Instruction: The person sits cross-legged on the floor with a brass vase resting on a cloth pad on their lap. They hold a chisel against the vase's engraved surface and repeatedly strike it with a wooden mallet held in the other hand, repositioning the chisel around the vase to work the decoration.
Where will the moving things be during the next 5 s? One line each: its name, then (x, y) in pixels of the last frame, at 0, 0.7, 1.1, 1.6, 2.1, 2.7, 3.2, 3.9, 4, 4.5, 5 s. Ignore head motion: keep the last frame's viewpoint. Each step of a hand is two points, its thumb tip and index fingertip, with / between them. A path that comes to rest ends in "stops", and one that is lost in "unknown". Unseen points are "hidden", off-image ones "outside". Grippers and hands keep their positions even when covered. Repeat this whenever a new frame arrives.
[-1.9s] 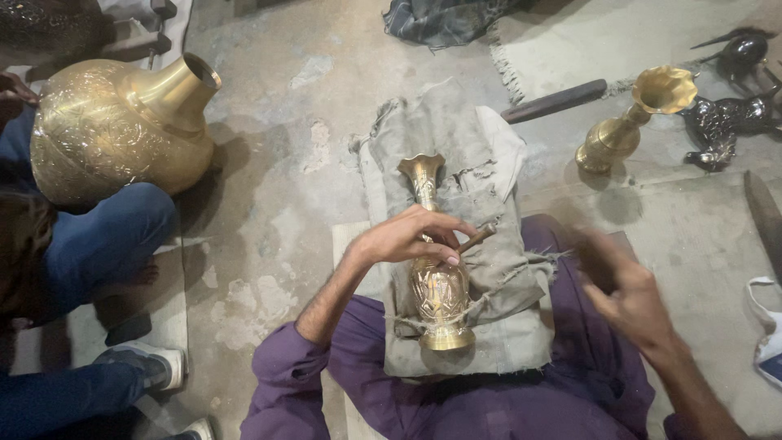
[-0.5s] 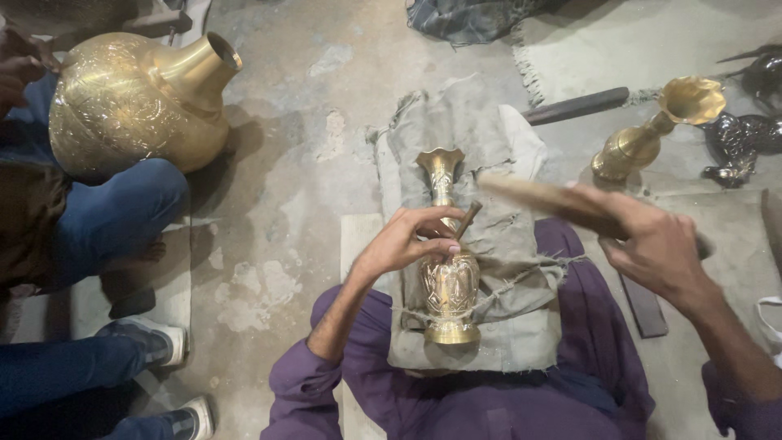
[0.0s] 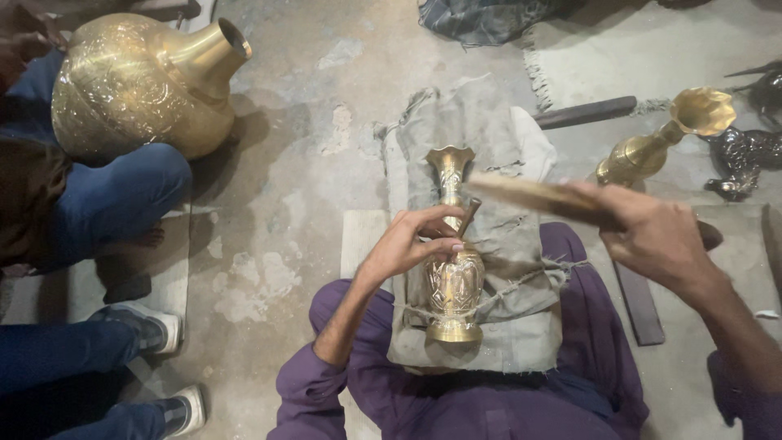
long wooden mallet stick: (589, 208) (588, 195) (592, 152) (591, 159) (597, 160) (570, 123) (581, 133) (589, 156) (582, 132) (594, 150) (574, 139)
left hand: (460, 246)/(463, 212) (466, 241)/(468, 206) (466, 237)/(467, 201) (468, 235)/(464, 201) (467, 232)/(465, 199) (465, 229)/(462, 197) (467, 231)/(460, 199) stops
right hand: (604, 231)/(577, 181) (619, 214)/(582, 165) (605, 186)/(581, 132) (614, 183)/(580, 142) (612, 181)/(576, 140) (587, 167)/(560, 114) (598, 163)/(556, 117) (611, 172)/(566, 131) (613, 165)/(568, 117) (618, 170)/(575, 131) (608, 165)/(562, 111)

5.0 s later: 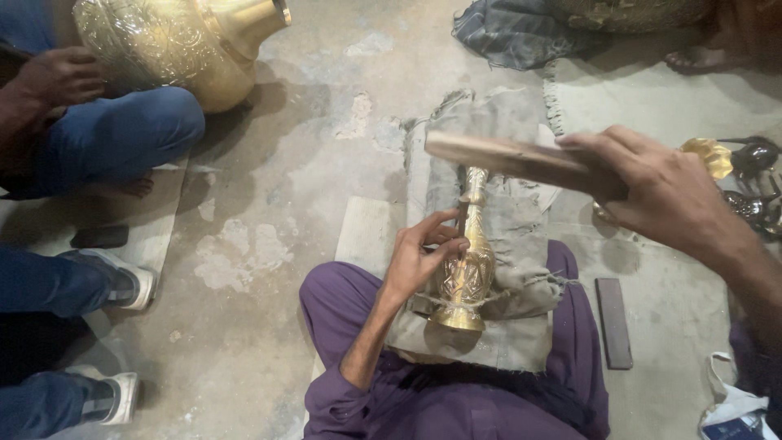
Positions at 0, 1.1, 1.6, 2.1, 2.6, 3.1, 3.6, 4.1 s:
small metal chisel: (462, 220) (460, 231) (456, 237) (454, 235) (453, 237) (454, 239) stops
long wooden mallet stick: (574, 171) (553, 195) (553, 152) (537, 173) (532, 203) (553, 126) (533, 195) (535, 210)
left hand: (463, 244)/(458, 213) (461, 249)/(456, 219) (456, 252)/(452, 222) (456, 254)/(452, 223) (453, 256)/(449, 226) (455, 257)/(450, 227) (457, 262)/(452, 231) (458, 263)/(458, 232)
right hand: (601, 202)/(569, 144) (577, 204)/(549, 176) (554, 200)/(529, 155) (554, 191)/(531, 160) (556, 208)/(522, 178) (540, 195)/(537, 146) (549, 204)/(521, 172) (554, 220)/(527, 196)

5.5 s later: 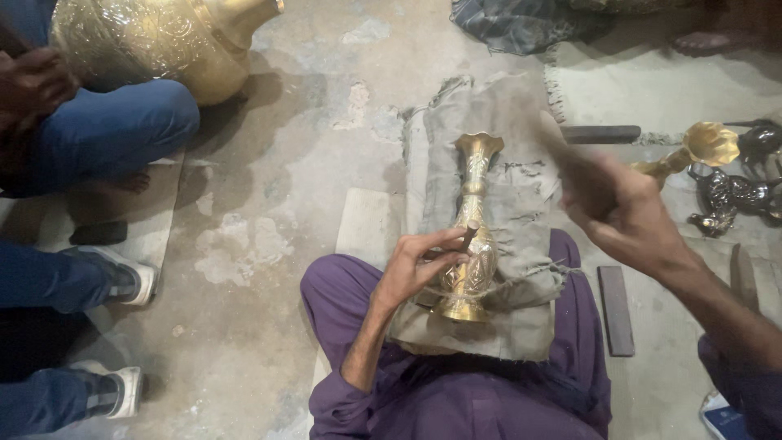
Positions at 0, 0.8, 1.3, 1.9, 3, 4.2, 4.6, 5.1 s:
small metal chisel: (467, 242) (440, 236) (435, 237) (437, 236) (422, 246) stops
long wooden mallet stick: (579, 171) (559, 196) (518, 144) (511, 151) (477, 162) (529, 181) (526, 177) (480, 179)
left hand: (458, 258)/(466, 228) (452, 254)/(442, 230) (452, 253)/(435, 230) (455, 253)/(438, 230) (441, 258)/(422, 238) (439, 257)/(424, 235) (441, 259)/(430, 242) (439, 257)/(427, 245)
right hand: (564, 210)/(553, 181) (577, 217)/(559, 182) (560, 178)/(513, 130) (558, 151)/(487, 144) (523, 159)/(463, 141) (541, 182)/(493, 161) (533, 190)/(469, 161) (514, 181)/(456, 158)

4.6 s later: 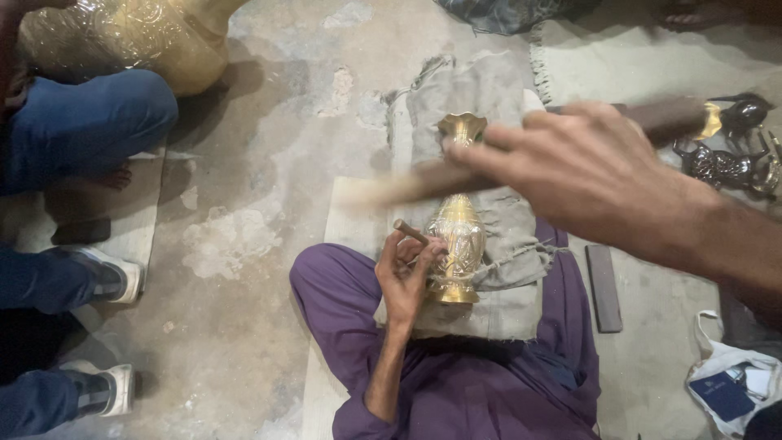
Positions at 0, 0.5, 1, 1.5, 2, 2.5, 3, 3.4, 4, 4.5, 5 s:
long wooden mallet stick: (513, 159) (467, 162) (495, 167) (526, 158) (541, 169) (496, 181) (497, 201) (553, 201) (512, 216) (558, 195) (564, 204)
right hand: (520, 172)/(455, 144) (501, 163)/(442, 141) (490, 173)/(441, 151) (494, 177)/(447, 157) (514, 179)/(456, 155) (512, 184)/(465, 161) (511, 196)/(473, 171) (535, 206)/(486, 186) (525, 214)/(495, 186) (565, 200)/(534, 168) (565, 205)/(526, 172)

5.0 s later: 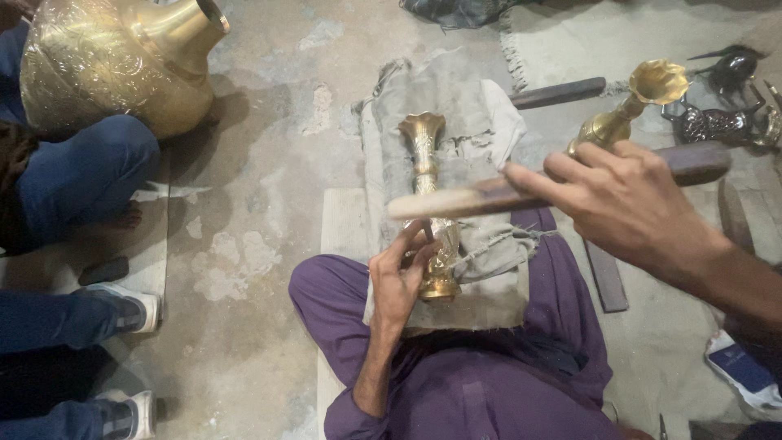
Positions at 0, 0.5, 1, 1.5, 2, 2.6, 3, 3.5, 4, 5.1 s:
small metal chisel: (428, 233) (419, 233) (418, 235) (419, 234) (423, 240) (425, 237) (429, 247) (430, 245) (435, 245) (400, 251)
long wooden mallet stick: (556, 187) (538, 186) (525, 180) (514, 193) (545, 192) (533, 192) (549, 210) (554, 199) (553, 207) (562, 221)
left hand: (432, 246)/(424, 217) (432, 250)/(416, 227) (432, 250)/(414, 226) (432, 250)/(414, 228) (433, 251)/(424, 229) (432, 253)/(419, 230) (435, 256)/(428, 240) (434, 258)/(426, 235) (436, 259)/(432, 236) (411, 254)/(412, 249)
right hand: (559, 188)/(513, 160) (546, 194)/(511, 168) (552, 194)/(513, 159) (542, 192)/(508, 163) (539, 195)/(514, 174) (549, 190)/(531, 165) (551, 204)/(530, 184) (564, 200)/(544, 187) (569, 204)/(560, 179) (583, 233)/(576, 201)

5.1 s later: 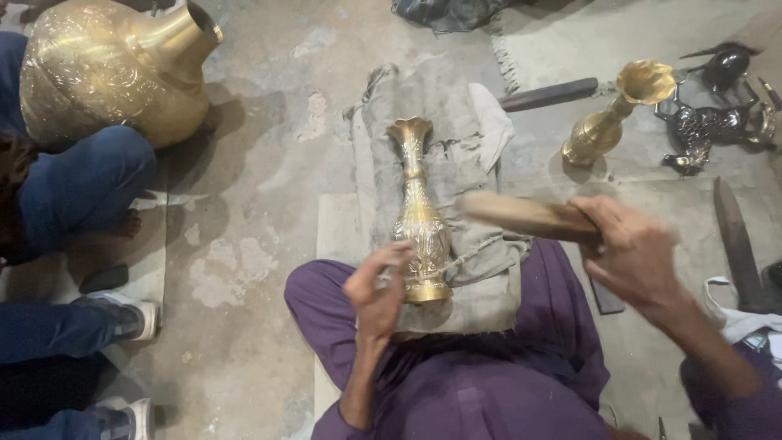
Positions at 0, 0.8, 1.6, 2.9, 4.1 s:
small metal chisel: (397, 254) (367, 233) (386, 220) (456, 224) (465, 223)
long wooden mallet stick: (560, 222) (444, 289) (528, 249) (564, 218) (586, 235)
left hand: (408, 257)/(409, 252) (390, 234)/(372, 226) (402, 232)/(386, 208) (447, 243)/(462, 209) (452, 240)/(466, 207)
right hand: (581, 234)/(573, 202) (468, 301)/(452, 270) (480, 286)/(488, 271) (558, 250)/(566, 206) (578, 257)/(578, 223)

